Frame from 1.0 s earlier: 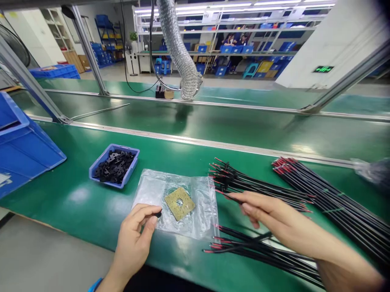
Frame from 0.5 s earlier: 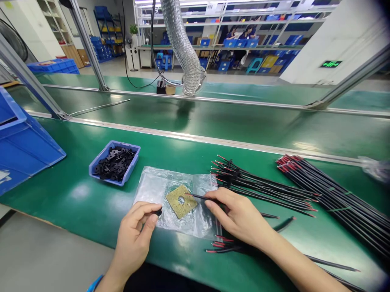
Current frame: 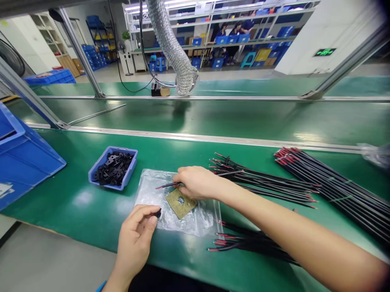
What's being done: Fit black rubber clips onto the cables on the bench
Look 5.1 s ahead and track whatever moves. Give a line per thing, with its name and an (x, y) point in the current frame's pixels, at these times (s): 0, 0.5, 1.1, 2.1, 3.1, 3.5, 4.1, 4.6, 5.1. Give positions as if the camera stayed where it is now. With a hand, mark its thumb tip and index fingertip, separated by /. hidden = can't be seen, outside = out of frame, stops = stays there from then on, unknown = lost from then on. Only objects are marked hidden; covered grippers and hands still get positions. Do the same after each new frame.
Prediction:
black rubber clip: (157, 214) (159, 216) (158, 213) (163, 213) (180, 225) (186, 230) (197, 245) (204, 244) (235, 165)
black cable with red wire tips: (174, 184) (193, 182) (203, 211) (202, 215) (205, 226) (202, 237) (207, 246) (206, 245) (243, 168)
yellow square sponge with a hole: (181, 201) (189, 197) stops
left hand: (154, 216)/(160, 211) (157, 217)/(163, 211) (155, 216)/(156, 208) (160, 216)/(157, 212) (173, 232)/(179, 227) (181, 241)/(182, 233) (204, 259)/(203, 236) (212, 259)/(210, 234) (117, 169)/(115, 160)
right hand: (183, 186)/(178, 187) (195, 187)/(202, 190) (213, 210)/(201, 205) (212, 215)/(202, 216) (225, 233)/(211, 223) (233, 250)/(208, 241) (225, 246)/(213, 254) (218, 245)/(214, 259) (247, 173)/(239, 172)

